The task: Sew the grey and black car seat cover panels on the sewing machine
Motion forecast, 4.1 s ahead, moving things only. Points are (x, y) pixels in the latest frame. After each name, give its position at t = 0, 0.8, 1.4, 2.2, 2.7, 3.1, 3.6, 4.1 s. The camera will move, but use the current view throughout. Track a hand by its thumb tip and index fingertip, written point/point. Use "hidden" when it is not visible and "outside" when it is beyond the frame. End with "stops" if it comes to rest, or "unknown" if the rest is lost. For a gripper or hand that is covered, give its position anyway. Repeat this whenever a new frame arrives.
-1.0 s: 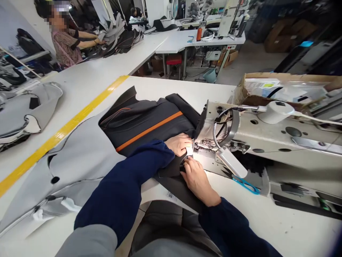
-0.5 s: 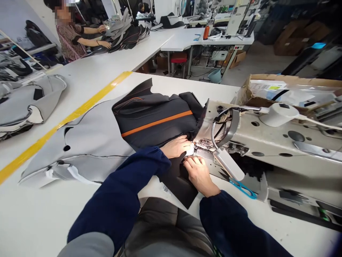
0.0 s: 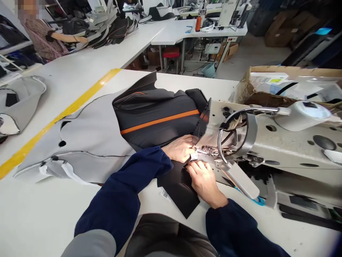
grey and black seat cover with orange stripe: (118, 137) (117, 137) (117, 140) (118, 140) (113, 147) stops
left hand: (192, 153)/(192, 154) (191, 160)/(190, 159) (191, 167)/(194, 162) (183, 157)/(187, 159) (187, 170)/(185, 171) (194, 167)/(191, 165) (189, 159)/(190, 159) (193, 171)/(190, 171)
right hand: (194, 171)/(188, 172) (190, 172)/(186, 172) (170, 197)/(178, 178) (178, 179)/(175, 181) (193, 199)/(184, 195) (192, 193)/(187, 188) (197, 196)/(187, 183) (184, 199)/(180, 186)

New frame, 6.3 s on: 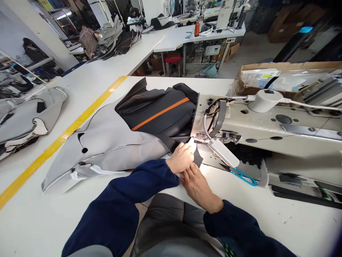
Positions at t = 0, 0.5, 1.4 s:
left hand: (191, 157)/(188, 158) (192, 152)/(191, 152) (193, 151)/(190, 152)
right hand: (181, 176)/(181, 168) (178, 167)/(172, 162) (177, 169)/(173, 158)

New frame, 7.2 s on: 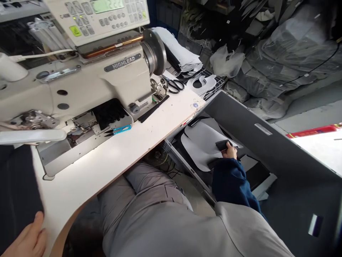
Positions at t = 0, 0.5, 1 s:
grey fabric panel with black edge strips: (204, 143) (138, 167) outside

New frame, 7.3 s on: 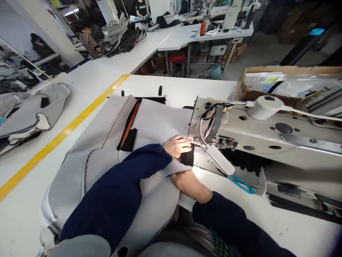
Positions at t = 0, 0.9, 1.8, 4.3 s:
grey and black seat cover with orange stripe: (110, 157) (114, 151) (120, 151) (133, 165)
grey fabric panel with black edge strips: (159, 133) (159, 127) (161, 125) (163, 124)
left hand: (186, 151)/(190, 151) (173, 157)/(187, 156) (181, 159)/(189, 158) (158, 189)/(166, 174)
right hand: (178, 174)/(172, 172) (174, 170)/(167, 164) (188, 173)/(182, 167) (170, 205)/(169, 201)

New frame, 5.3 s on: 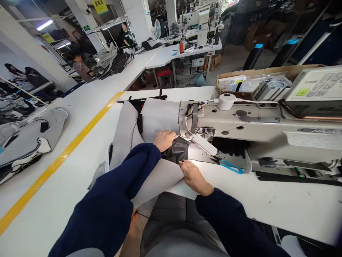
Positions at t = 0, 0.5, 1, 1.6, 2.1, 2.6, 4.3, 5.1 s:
grey and black seat cover with orange stripe: (134, 146) (133, 147) (133, 141) (133, 143) (135, 147) (134, 149) (132, 153) (133, 154)
grey fabric panel with black edge strips: (160, 121) (160, 124) (160, 123) (159, 123) (157, 125) (157, 125) (157, 126) (158, 131)
left hand: (177, 136)/(173, 138) (180, 152)/(181, 148) (178, 148)/(180, 148) (180, 146)/(182, 146) (183, 147)/(184, 146) (185, 147)/(183, 148) (184, 149)/(184, 150) (181, 156)/(183, 153)
right hand: (188, 173)/(178, 170) (187, 167)/(182, 164) (188, 165)/(186, 165) (191, 158)/(188, 159) (192, 154)/(189, 154) (193, 159)/(187, 154) (188, 165)/(182, 156) (179, 167)/(176, 161)

